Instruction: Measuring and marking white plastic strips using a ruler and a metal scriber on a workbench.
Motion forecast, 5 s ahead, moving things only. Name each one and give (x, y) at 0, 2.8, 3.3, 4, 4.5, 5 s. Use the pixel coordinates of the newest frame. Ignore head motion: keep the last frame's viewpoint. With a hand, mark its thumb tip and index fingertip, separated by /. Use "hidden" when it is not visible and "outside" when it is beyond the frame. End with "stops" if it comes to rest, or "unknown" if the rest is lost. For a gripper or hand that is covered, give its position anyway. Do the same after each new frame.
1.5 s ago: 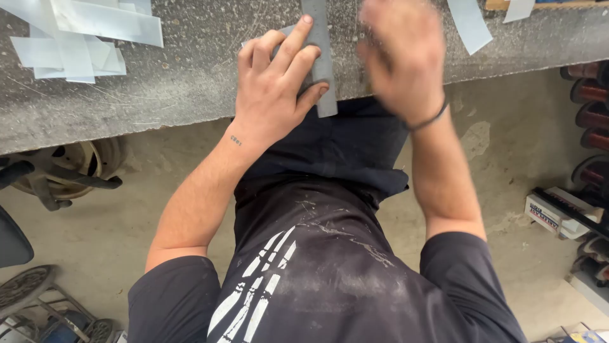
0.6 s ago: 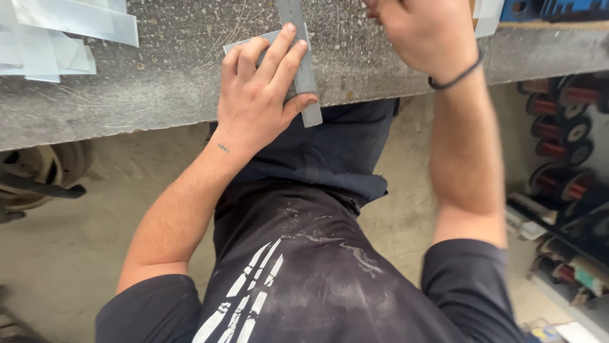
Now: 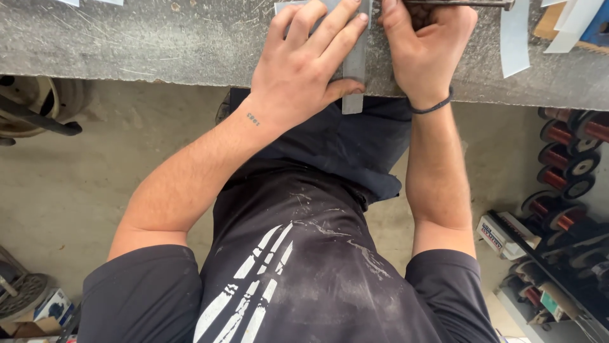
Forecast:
steel ruler: (355, 52) hidden (349, 64) (345, 58) (369, 28) (391, 33)
metal scriber: (457, 3) (455, 42) (449, 39) (440, 33) (378, 104) (372, 73)
white plastic strip: (319, 6) hidden hidden hidden (283, 20) (303, 106)
right hand: outside/(389, 5) (375, 30)/(387, 45) (387, 11)/(404, 32) (380, 26)/(385, 33) (347, 92)/(360, 69) unknown

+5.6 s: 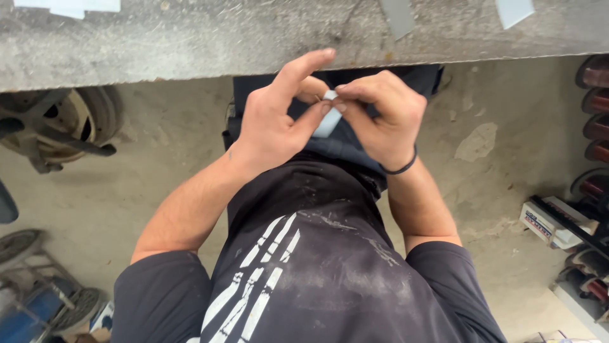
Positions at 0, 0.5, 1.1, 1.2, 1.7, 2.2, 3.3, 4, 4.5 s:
white plastic strip: (328, 116) (328, 99) (351, 100) (353, 98) (352, 104) hidden hidden hidden hidden
curved white plastic strip: (515, 11) (515, 11) (515, 11) (515, 11) (515, 11) (515, 11) (390, 108) (352, 104) (376, 117)
left hand: (327, 106)/(327, 53) (332, 100)/(328, 88) (344, 110)/(343, 101) (348, 112)/(347, 102) (372, 124)/(377, 113) (176, 43)/(153, 8) (378, 119)/(384, 104) (373, 135)/(356, 128) (336, 130)/(333, 119)
right hand: (337, 96)/(346, 86) (336, 94)/(345, 91) (343, 108)/(367, 101) (347, 113)/(370, 103) (379, 111)/(406, 101) outside (372, 112)/(389, 95) (359, 130)/(370, 122) (431, 120)/(415, 86)

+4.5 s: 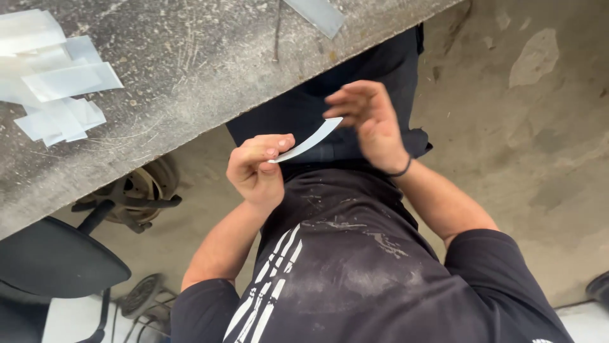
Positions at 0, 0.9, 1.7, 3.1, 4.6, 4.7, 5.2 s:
steel ruler: (314, 11) (314, 11) (314, 11) (314, 11) (252, 42) (253, 42) (263, 43)
metal scriber: (278, 27) (278, 27) hidden (292, 27) hidden (282, 119) (293, 17)
curved white plastic strip: (308, 143) (331, 117) outside hidden hidden hidden hidden
white plastic strip: hidden hidden hidden (187, 53) (208, 58) (209, 57) (217, 59)
left hand: (282, 163)/(281, 152) (293, 130)/(285, 114) (153, 127)/(122, 105) (262, 86)/(219, 42) (274, 87)/(245, 49) (276, 87)/(245, 50) (281, 98)/(253, 51)
right hand: (371, 122)/(351, 92) (361, 88)/(360, 89) outside (312, 17)/(306, 15) (286, 153)/(280, 113) (294, 138)/(275, 83) (259, 27)/(256, 5)

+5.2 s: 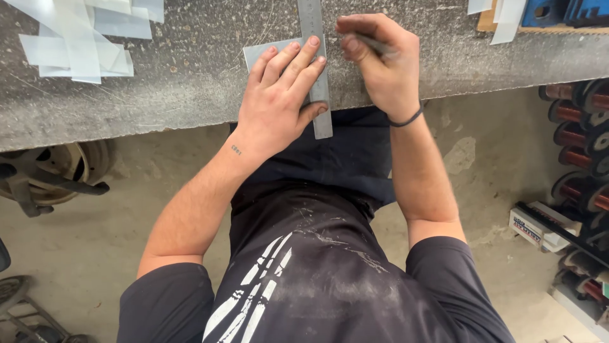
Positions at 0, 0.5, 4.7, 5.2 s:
steel ruler: (315, 55) (316, 71) (334, 65) (348, 66)
metal scriber: (377, 44) (387, 22) (342, 144) hidden
white plastic strip: (281, 52) (278, 50) (249, 71) (294, 135)
left hand: (323, 108)/(320, 58) (322, 109)/(317, 62) (275, 102)/(274, 75) (297, 136)/(291, 123)
right hand: (344, 41)/(345, 22) (335, 23)/(340, 32) (318, 132)/(330, 104) unknown

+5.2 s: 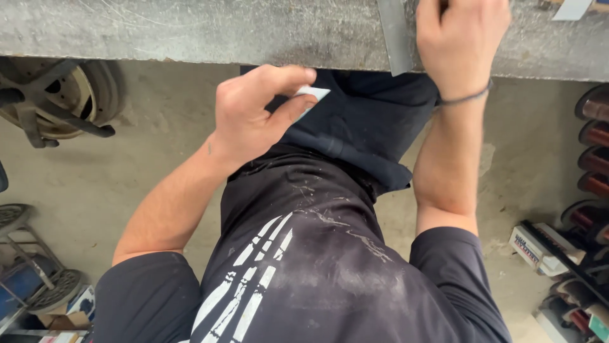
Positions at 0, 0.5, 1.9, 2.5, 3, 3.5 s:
steel ruler: (380, 29) (396, 31) (396, 31) (396, 31) (396, 31) outside
white plastic strip: (311, 95) (346, 86) (360, 96) (400, 98) outside hidden
left hand: (314, 97)/(310, 80) (340, 88)/(344, 65) (357, 117)/(355, 105) (389, 150)/(400, 80) (174, 19)/outside (147, 25)/outside

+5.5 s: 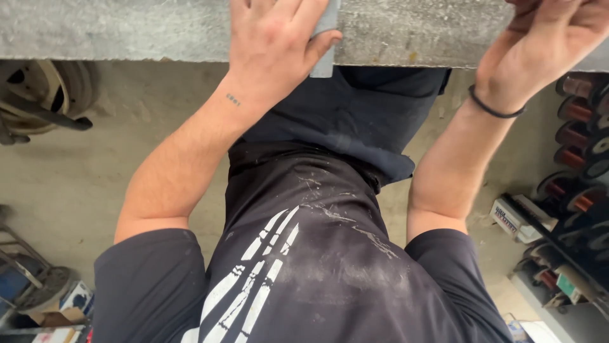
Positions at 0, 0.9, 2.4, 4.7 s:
steel ruler: (327, 29) (322, 25) (312, 51) hidden
left hand: (325, 34)/outside (326, 44)/outside (329, 38)/(329, 12) unknown
right hand: (556, 1)/outside outside/(376, 1) outside/(381, 10) unknown

